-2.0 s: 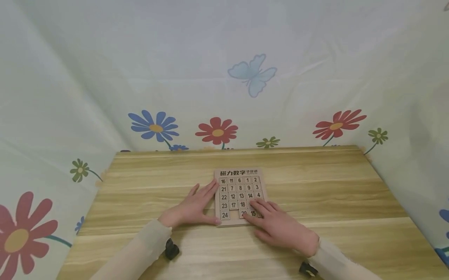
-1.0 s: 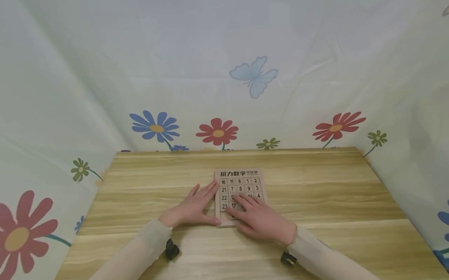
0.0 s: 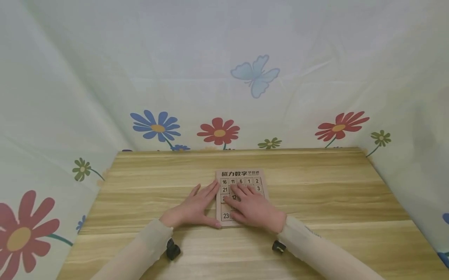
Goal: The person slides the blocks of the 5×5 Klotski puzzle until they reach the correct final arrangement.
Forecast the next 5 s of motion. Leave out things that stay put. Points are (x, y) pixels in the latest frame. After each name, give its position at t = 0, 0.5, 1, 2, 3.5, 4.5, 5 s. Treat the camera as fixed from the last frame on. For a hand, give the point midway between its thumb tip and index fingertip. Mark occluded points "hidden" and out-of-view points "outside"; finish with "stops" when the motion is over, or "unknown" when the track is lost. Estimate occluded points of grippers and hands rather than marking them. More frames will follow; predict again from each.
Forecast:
right hand: (222, 205) (223, 205) (222, 203) (222, 198) (229, 189) (249, 187) (249, 193)

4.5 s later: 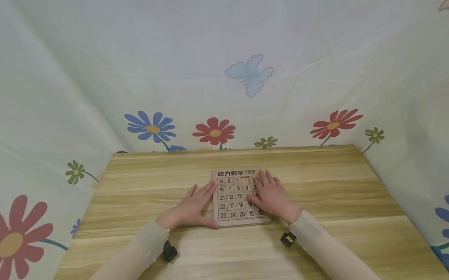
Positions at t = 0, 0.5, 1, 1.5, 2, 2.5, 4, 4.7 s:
wooden tile numbered 20: (242, 214) (242, 214) (242, 214) (242, 214) (242, 214) (242, 214) (251, 214) hidden
wooden tile numbered 15: (251, 213) (251, 213) (251, 213) (251, 213) (251, 213) (251, 213) (261, 213) (261, 212)
right hand: (245, 186) (246, 193) (247, 188) (251, 200) (252, 206) (253, 206) (246, 223) (221, 224)

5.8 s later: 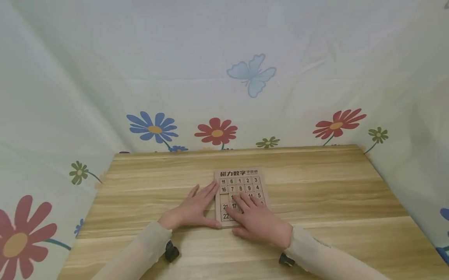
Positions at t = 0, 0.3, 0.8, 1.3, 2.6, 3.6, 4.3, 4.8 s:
wooden tile numbered 10: (262, 207) (262, 207) (262, 207) (262, 207) (262, 207) (262, 207) (262, 206) (261, 198)
right hand: (224, 216) (221, 198) (220, 198) (231, 188) (251, 193) (254, 197) (261, 214) (259, 207)

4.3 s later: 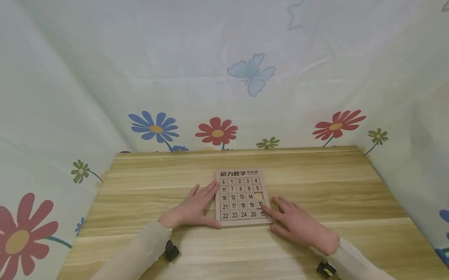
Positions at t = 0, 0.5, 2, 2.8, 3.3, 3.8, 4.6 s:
wooden tile numbered 20: (253, 215) (253, 215) (262, 214) (263, 213) (263, 213) (263, 213) hidden
wooden tile numbered 24: (244, 215) (244, 215) (244, 215) (244, 215) (245, 214) (253, 214) (254, 214)
wooden tile numbered 23: (235, 215) (235, 215) (235, 215) (235, 215) (235, 215) (235, 215) (244, 215)
wooden tile numbered 10: (260, 205) (259, 197) stops
right hand: (260, 214) (258, 206) (261, 222) (252, 222) (242, 222) (251, 221) (245, 220)

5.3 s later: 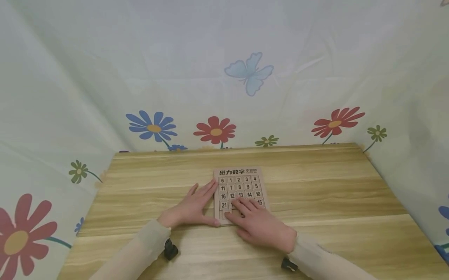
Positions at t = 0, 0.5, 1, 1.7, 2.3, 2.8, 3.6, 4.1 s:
wooden tile numbered 21: (224, 205) (224, 205) (225, 215) stops
wooden tile numbered 16: (223, 196) (223, 196) (223, 196) (225, 204) stops
right hand: (226, 219) (226, 215) (224, 221) (220, 210) (219, 196) (220, 204) (221, 197) (222, 188)

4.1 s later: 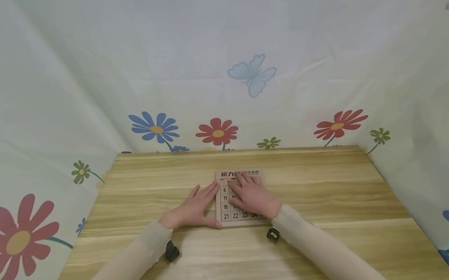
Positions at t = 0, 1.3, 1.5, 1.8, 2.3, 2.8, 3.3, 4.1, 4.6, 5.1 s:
wooden tile numbered 20: hidden (263, 214) (263, 214) (263, 214) (263, 214) (263, 214) (263, 214) (263, 211) (261, 205) (262, 204)
right hand: (224, 189) (243, 189) (241, 189) (237, 189) (248, 189) (252, 194) (252, 190) (258, 218) (252, 210) (247, 204)

